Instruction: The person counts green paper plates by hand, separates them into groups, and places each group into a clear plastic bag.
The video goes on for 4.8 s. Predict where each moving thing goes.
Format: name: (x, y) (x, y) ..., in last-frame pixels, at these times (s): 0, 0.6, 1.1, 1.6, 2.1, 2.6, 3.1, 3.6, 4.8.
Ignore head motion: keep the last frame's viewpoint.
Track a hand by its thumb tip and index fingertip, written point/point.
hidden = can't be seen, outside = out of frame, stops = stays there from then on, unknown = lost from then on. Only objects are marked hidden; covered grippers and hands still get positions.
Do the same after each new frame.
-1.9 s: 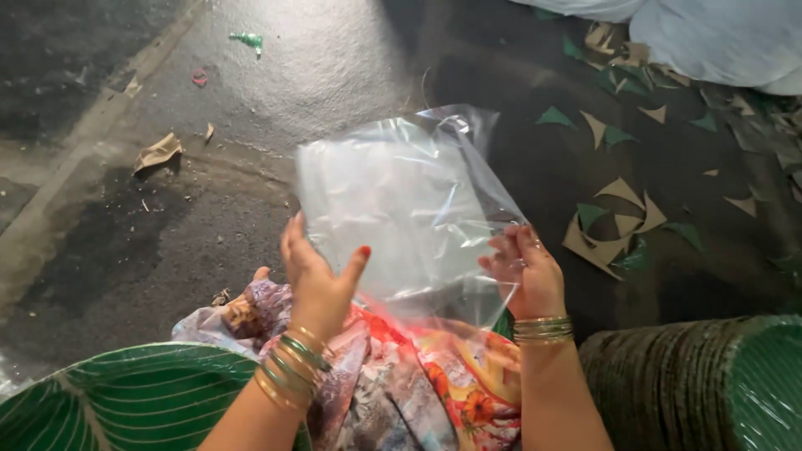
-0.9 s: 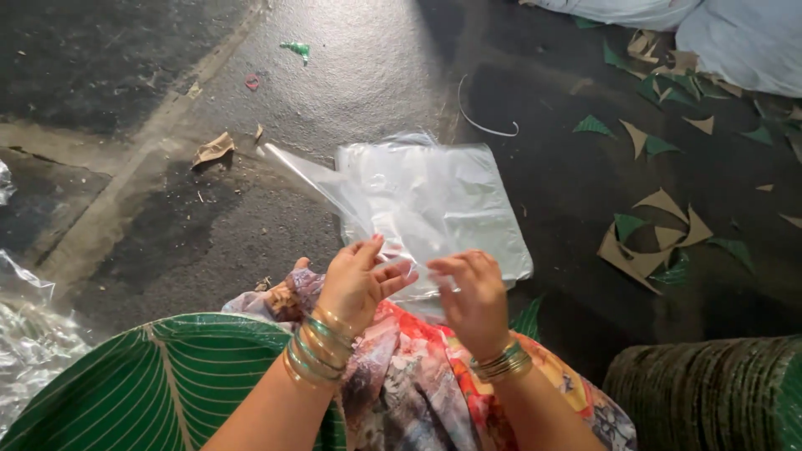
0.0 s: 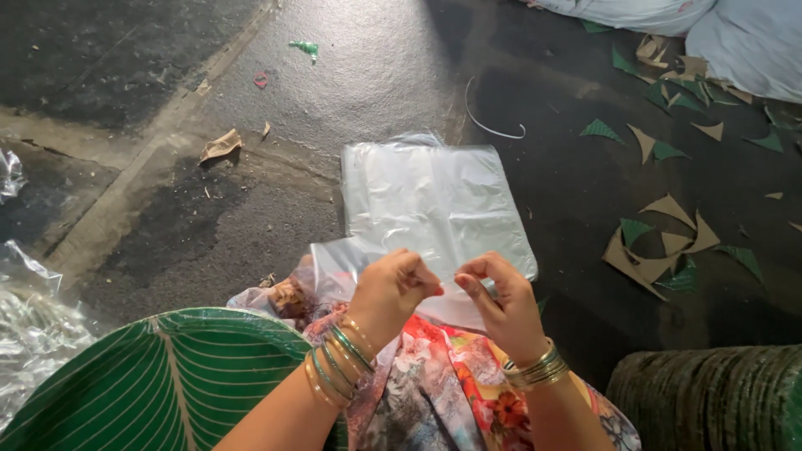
clear plastic bag: (388, 278) (392, 292) (389, 288) (429, 289) (481, 251) (494, 268) (338, 239) (184, 264) (358, 365)
group of green leaf-pattern paper plates: (182, 407) (182, 407) (182, 407) (182, 407) (182, 407) (182, 407) (182, 407) (182, 407) (363, 419)
left hand: (438, 288)/(428, 284) (441, 284)/(431, 287) (454, 301)/(443, 277) (426, 258)/(428, 247) (357, 245)/(366, 228) (491, 252)/(510, 233) (214, 201)/(215, 194) (55, 393)/(95, 340) (267, 408)/(254, 348)
right hand: (459, 275)/(464, 277) (461, 288)/(470, 268) (482, 268)/(494, 254) (471, 285)/(451, 279) (596, 252)/(605, 205) (538, 268)/(542, 201) (462, 274)/(447, 231) (316, 282)/(285, 260) unknown

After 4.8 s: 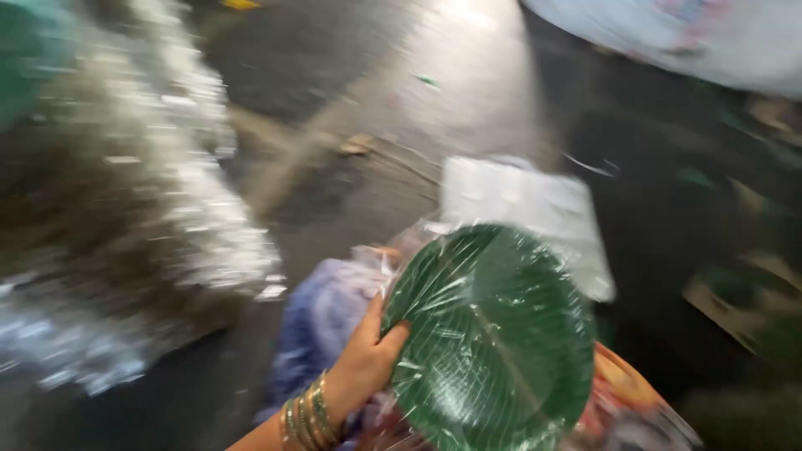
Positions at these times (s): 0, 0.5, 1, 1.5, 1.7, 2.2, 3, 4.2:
clear plastic bag: (476, 319) outside hidden hidden hidden hidden hidden hidden
group of green leaf-pattern paper plates: (491, 336) outside hidden hidden hidden hidden hidden hidden
group of green leaf-pattern paper plates: hidden hidden hidden (522, 406) (513, 395) (506, 399) (517, 369) (593, 401)
few green leaf-pattern paper plates: hidden hidden hidden outside outside outside (517, 355) hidden
left hand: (404, 325)/(400, 283) (60, 208)/(105, 187) (447, 304)/(469, 307) (449, 373)/(465, 341) (443, 364)/(454, 334) (440, 364)/(452, 336) (436, 337)/(452, 305) (523, 428)/(566, 399)

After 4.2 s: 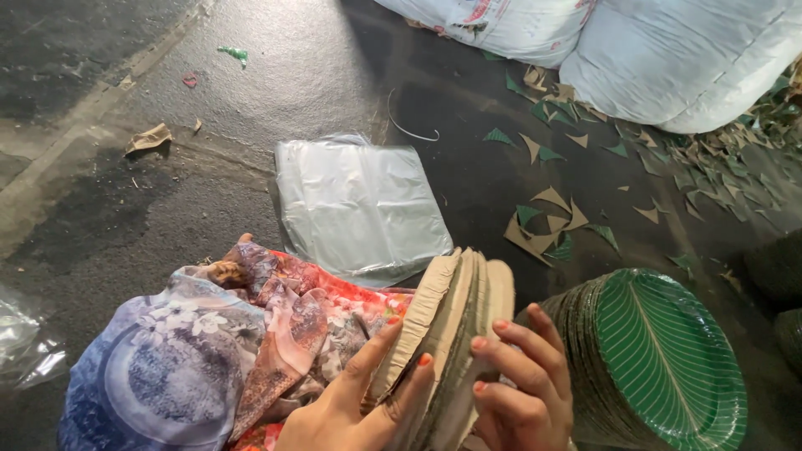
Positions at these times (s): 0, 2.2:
group of green leaf-pattern paper plates: (445, 351) (232, 375)
left hand: (395, 411)/(426, 368) (168, 290)/(145, 239)

